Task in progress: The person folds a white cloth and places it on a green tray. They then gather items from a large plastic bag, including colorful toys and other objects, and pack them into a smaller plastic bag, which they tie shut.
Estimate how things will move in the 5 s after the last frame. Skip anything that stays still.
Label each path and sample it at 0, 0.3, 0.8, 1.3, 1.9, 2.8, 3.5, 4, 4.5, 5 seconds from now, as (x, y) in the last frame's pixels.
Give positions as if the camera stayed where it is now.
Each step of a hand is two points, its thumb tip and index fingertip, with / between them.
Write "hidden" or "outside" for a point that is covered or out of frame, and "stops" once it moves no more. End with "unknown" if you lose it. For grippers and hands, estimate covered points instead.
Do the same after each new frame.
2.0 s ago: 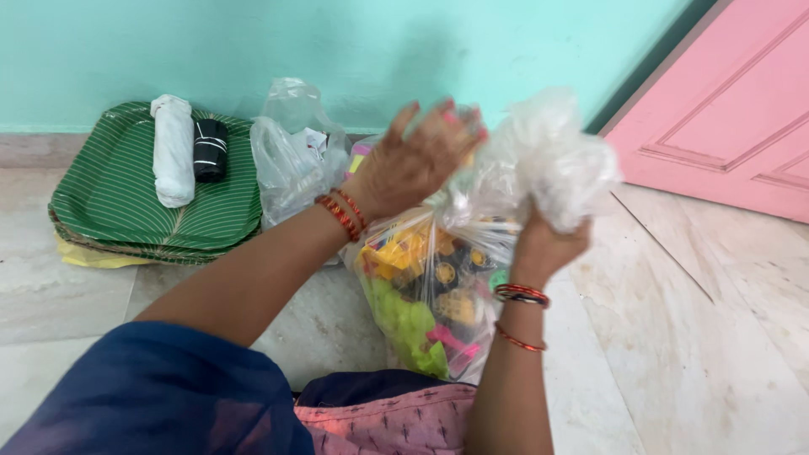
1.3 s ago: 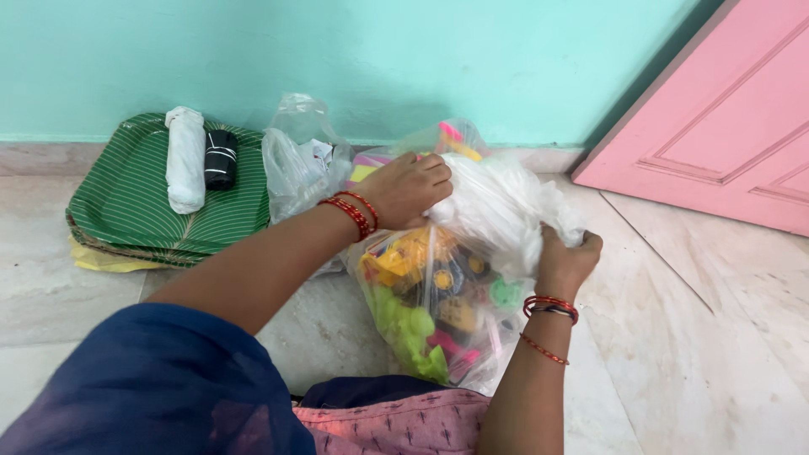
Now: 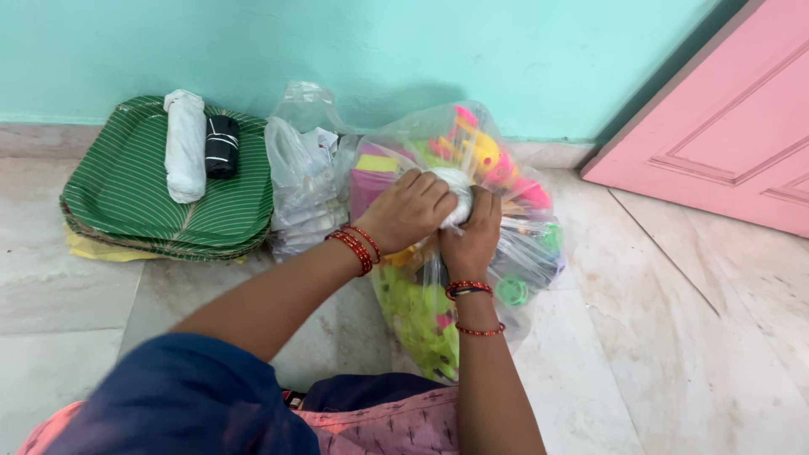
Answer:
small clear plastic bag of papers: (310, 183) (310, 183) (310, 183) (310, 183) (310, 183) (286, 203) (215, 249) (227, 324) (232, 347) (112, 356)
left hand: (438, 212)/(446, 200) (429, 244)/(447, 188) (433, 224)/(434, 163) (437, 230)/(435, 174) (448, 192)/(446, 168) (317, 220)/(312, 214) (280, 233)/(256, 207) (226, 263)/(226, 247) (324, 296)/(316, 277) (206, 235)/(228, 242)
right hand: (451, 217)/(470, 187) (457, 196)/(478, 178) (436, 291)/(505, 230) (432, 325)/(483, 248) (443, 313)/(494, 264) (324, 290)/(365, 228) (351, 265)/(342, 266) (425, 251)/(437, 294) (397, 260)/(403, 280) (430, 250)/(415, 265)

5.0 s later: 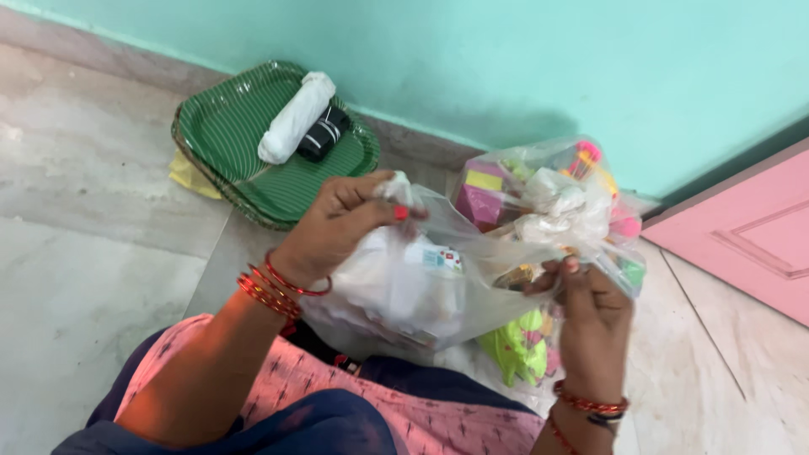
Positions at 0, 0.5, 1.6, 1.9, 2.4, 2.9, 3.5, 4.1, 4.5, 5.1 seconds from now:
small clear plastic bag of papers: (402, 281) (395, 309) (396, 304) (398, 305) (398, 305) (392, 306) (391, 310) (389, 310) (387, 318) (387, 309)
left hand: (399, 203)/(408, 213) (388, 223)/(370, 220) (351, 214)/(354, 201) (319, 298)/(322, 205) (366, 242)/(367, 232) (363, 238)/(365, 235) (355, 243)/(344, 239) (381, 280)/(377, 253) (371, 269)/(360, 258) (377, 285)/(362, 263)
right hand: (572, 265)/(545, 275) (559, 278)/(561, 300) (508, 258)/(502, 253) (513, 261)/(508, 261) (550, 263)/(540, 251) (461, 291)/(470, 270) (468, 277)/(474, 272) (465, 274)/(471, 263) (452, 276)/(462, 287) (434, 275)/(440, 282)

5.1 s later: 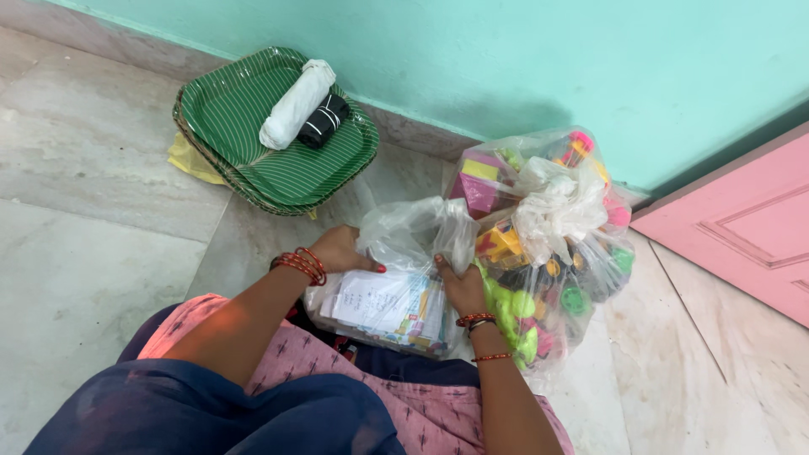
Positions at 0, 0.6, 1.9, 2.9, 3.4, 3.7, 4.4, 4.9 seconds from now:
small clear plastic bag of papers: (389, 291) (386, 295) (392, 303) (394, 303) (371, 288) (386, 315) (396, 310) (391, 309)
left hand: (379, 267)/(365, 245) (379, 239)/(377, 229) (422, 250)/(423, 249) (431, 225)/(432, 216) (458, 288)/(470, 250) (459, 301)/(437, 208) (416, 261)/(422, 257) (426, 241)/(426, 247)
right hand: (436, 259)/(441, 266) (454, 260)/(456, 250) (461, 242)/(446, 244) (451, 250)/(448, 243) (418, 282)/(422, 245) (456, 241)/(449, 229) (427, 277)/(434, 270) (427, 257)/(448, 261)

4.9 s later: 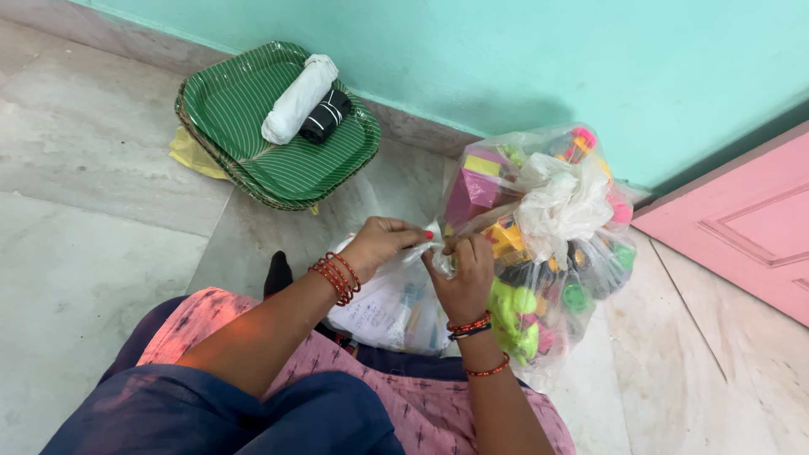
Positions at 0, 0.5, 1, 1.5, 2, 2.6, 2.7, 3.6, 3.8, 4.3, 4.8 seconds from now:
small clear plastic bag of papers: (392, 303) (389, 303) (386, 298) (384, 296) (383, 294) (383, 287) (384, 287) (382, 301) stops
left hand: (427, 235)/(426, 241) (418, 226)/(411, 224) (405, 219)/(398, 218) (392, 212)/(384, 211) (378, 205)/(371, 203) (359, 198)/(354, 198) (359, 198)/(353, 198) (414, 267)/(433, 251) (418, 253)/(424, 246) (416, 239)/(420, 228) (441, 274)/(442, 262)
right hand: (429, 251)/(450, 254) (415, 264)/(437, 277) (406, 292)/(424, 299) (402, 311)/(418, 314) (402, 317)/(415, 322) (401, 328)/(417, 337) (400, 329)/(416, 335) (426, 267)/(418, 261) (426, 264)/(424, 250) (422, 263)/(413, 263) (416, 265)/(407, 268)

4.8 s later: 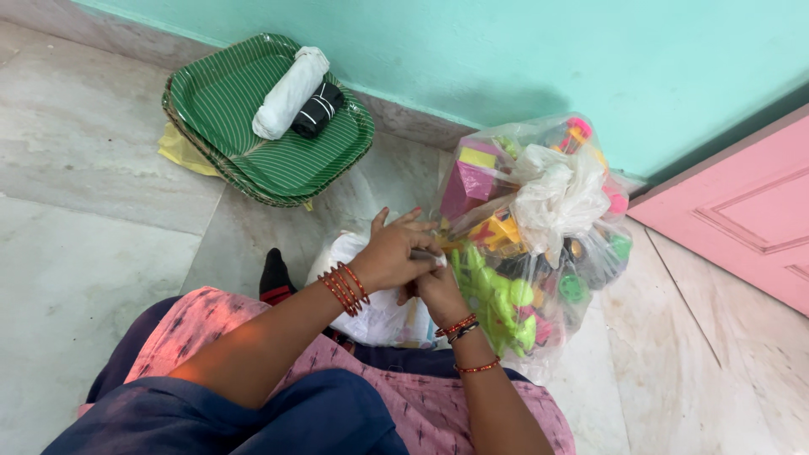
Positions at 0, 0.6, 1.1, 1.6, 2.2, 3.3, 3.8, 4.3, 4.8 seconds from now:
small clear plastic bag of papers: (377, 298) (377, 297) (381, 298) (381, 299) (374, 294) (379, 290) (377, 291) (383, 280) (385, 282)
left hand: (437, 267)/(438, 255) (402, 254)/(408, 248) (401, 255)/(400, 248) (401, 248)/(399, 247) (409, 234)/(399, 242) (406, 219)/(403, 218) (405, 221)/(401, 223) (350, 213)/(329, 235) (354, 222)/(328, 243)
right hand: (411, 258)/(402, 261) (420, 250)/(415, 253) (410, 267)/(408, 259) (414, 261)/(411, 252) (416, 257)/(421, 240) (396, 274)/(402, 277) (387, 276)/(402, 280) (454, 264)/(462, 287) (454, 262)/(452, 289)

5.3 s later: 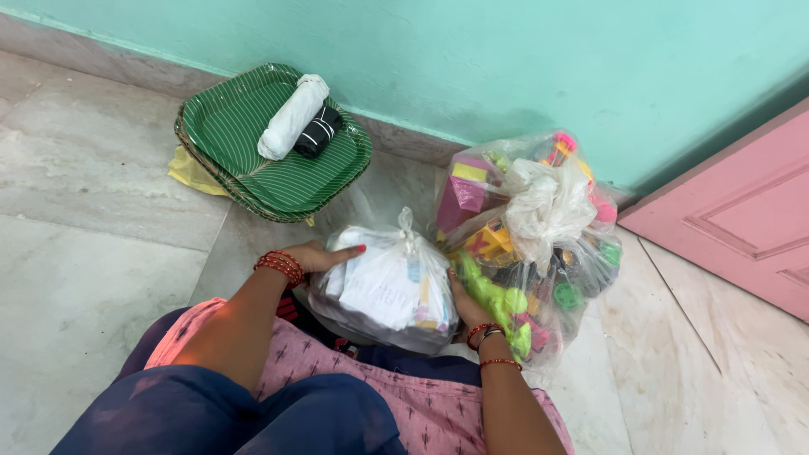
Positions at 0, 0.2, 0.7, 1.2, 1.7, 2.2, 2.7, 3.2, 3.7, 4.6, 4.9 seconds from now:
small clear plastic bag of papers: (383, 286) (384, 278) (390, 242) (528, 164) (630, 110) (623, 113) (591, 123) (584, 114) (562, 106) (574, 168) (581, 170)
left hand: (361, 250)/(328, 263) (360, 258)/(324, 250) (354, 218)/(329, 215) (468, 155)/(444, 140) (578, 101)/(553, 97) (587, 86)/(549, 77) (561, 102)/(522, 108) (554, 98)/(509, 90) (513, 115)/(497, 95) (554, 161)/(505, 151) (556, 170)/(519, 141)
right hand: (452, 267)/(452, 292) (452, 264)/(448, 287) (476, 243)/(468, 250) (637, 202)/(611, 182) (710, 140)/(704, 121) (687, 122)/(687, 116) (639, 135)/(651, 128) (625, 120)/(649, 110) (657, 104)/(634, 116) (656, 204)/(641, 214) (642, 202)/(641, 211)

